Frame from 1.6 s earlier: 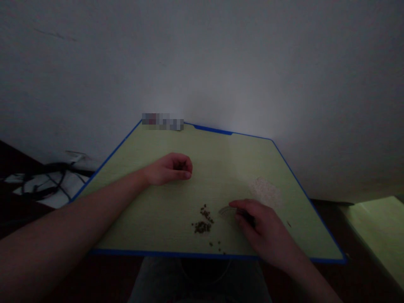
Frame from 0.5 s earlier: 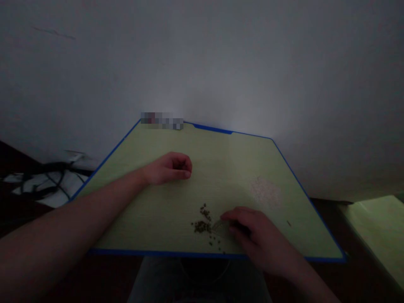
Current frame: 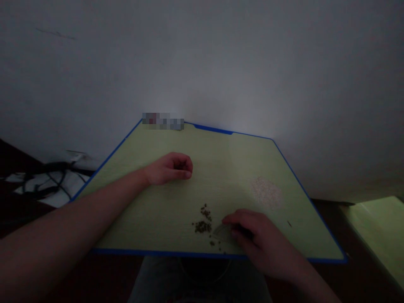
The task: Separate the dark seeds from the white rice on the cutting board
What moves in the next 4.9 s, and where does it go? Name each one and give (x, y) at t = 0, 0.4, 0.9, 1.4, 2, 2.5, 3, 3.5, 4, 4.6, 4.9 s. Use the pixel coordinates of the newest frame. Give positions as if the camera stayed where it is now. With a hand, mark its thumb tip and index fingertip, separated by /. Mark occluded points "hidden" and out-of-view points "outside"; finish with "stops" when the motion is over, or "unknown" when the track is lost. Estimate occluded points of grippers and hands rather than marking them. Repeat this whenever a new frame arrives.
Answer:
clear plastic protractor: (222, 231) (217, 234) (219, 244) (229, 217) (214, 241) (214, 247) (229, 204) (207, 212) (213, 210) (234, 201) (225, 194)
right hand: (235, 229)/(221, 225) (230, 234)/(214, 229) (232, 244)/(214, 241) (238, 219)/(229, 210) (229, 239)/(210, 236) (227, 242)/(207, 244) (237, 208)/(227, 195) (219, 210)/(206, 204) (220, 212)/(212, 201) (240, 203)/(232, 194) (232, 196)/(223, 186)

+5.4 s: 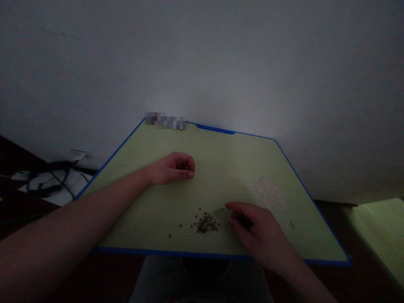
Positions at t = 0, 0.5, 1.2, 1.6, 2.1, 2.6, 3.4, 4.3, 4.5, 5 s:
clear plastic protractor: (223, 215) (230, 220) (227, 225) (227, 231) (226, 226) (223, 231) (219, 234) (207, 222) (171, 209) hidden
left hand: (196, 177)/(190, 174) (196, 178)/(191, 174) (195, 177)/(191, 174) (195, 177)/(191, 175) (196, 178)/(191, 174) (195, 177)/(191, 174) (196, 177)/(191, 174) (194, 168)/(191, 170) (183, 146)/(185, 157) (174, 137)/(180, 149)
right hand: (233, 217)/(223, 206) (241, 222)/(231, 212) (239, 226)/(228, 216) (240, 232)/(228, 223) (238, 227)/(226, 220) (235, 228)/(222, 223) (232, 233)/(218, 227) (220, 220)/(204, 214) (185, 204)/(165, 200) (152, 234)/(132, 252)

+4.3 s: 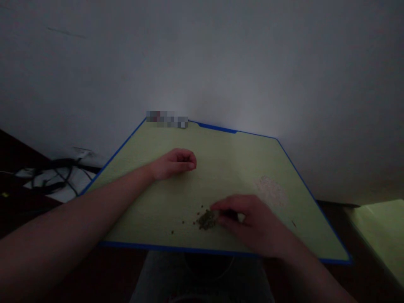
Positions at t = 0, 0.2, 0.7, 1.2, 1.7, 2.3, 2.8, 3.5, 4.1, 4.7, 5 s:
clear plastic protractor: (209, 219) (173, 206) hidden hidden hidden (217, 237) (222, 240) (219, 238) (215, 245) (219, 239) (237, 233)
left hand: (196, 166)/(193, 168) (185, 145)/(187, 155) (177, 135)/(182, 148) (178, 136)/(183, 149) stops
right hand: (222, 218)/(206, 212) (188, 202)/(167, 197) (155, 230)/(135, 247) (176, 240)/(157, 253) (192, 242)/(173, 254) (234, 238)/(216, 231) (237, 240)/(220, 233) (237, 249)/(220, 234) (236, 259)/(217, 242) (238, 255)/(222, 236) (252, 243)/(240, 228)

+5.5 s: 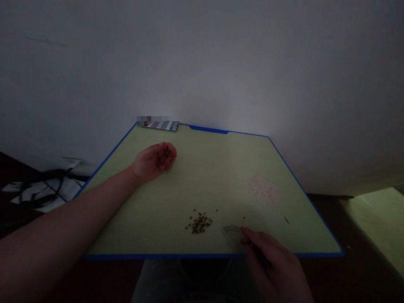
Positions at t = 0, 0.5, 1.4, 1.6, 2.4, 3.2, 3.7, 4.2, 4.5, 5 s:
clear plastic protractor: (234, 236) (249, 221) (236, 216) (231, 213) (245, 192) (223, 225) (227, 216) (221, 220) (220, 219) (238, 204)
right hand: (251, 248)/(239, 233) (264, 226)/(252, 217) (249, 222)/(237, 210) (243, 218)/(233, 207) (253, 197)/(246, 187) (239, 226)/(225, 219) (240, 219)/(229, 211) (235, 221)/(224, 213) (234, 221)/(222, 213) (246, 207)/(239, 198)

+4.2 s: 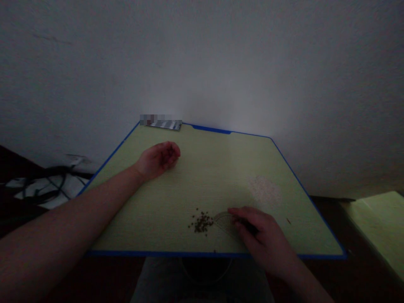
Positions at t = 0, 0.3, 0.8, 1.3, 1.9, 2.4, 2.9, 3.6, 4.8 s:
clear plastic protractor: (224, 220) (223, 219) (240, 204) (250, 191) (232, 216) (227, 211) (222, 210) (225, 213) (211, 227)
right hand: (238, 221)/(227, 213) (237, 221)/(225, 212) (249, 207)/(242, 198) (259, 195)/(251, 186) (246, 218)/(234, 210) (243, 214)/(230, 206) (237, 211)/(226, 204) (240, 212)/(226, 208) (227, 226)/(209, 225)

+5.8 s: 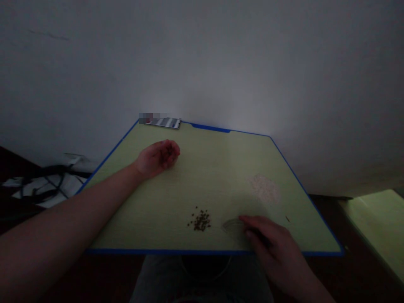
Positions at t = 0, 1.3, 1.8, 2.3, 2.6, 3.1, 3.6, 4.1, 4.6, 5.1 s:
clear plastic protractor: (235, 229) hidden (190, 177) (186, 187) (237, 187) (223, 225) (223, 224) (233, 225) (227, 222) hidden
left hand: (171, 139)/(177, 152) (171, 141)/(176, 153) (159, 128)/(166, 144) (151, 123)/(158, 141) (153, 123)/(159, 141) (157, 124)/(162, 143) stops
right hand: (249, 231)/(237, 221) (182, 242)/(182, 246) (202, 172)/(195, 176) (195, 183)/(191, 194) (244, 185)/(241, 196) (235, 234)/(227, 239) (236, 232)/(226, 237) (248, 230)/(241, 237) (247, 231)/(231, 224) (253, 260)/(234, 259)

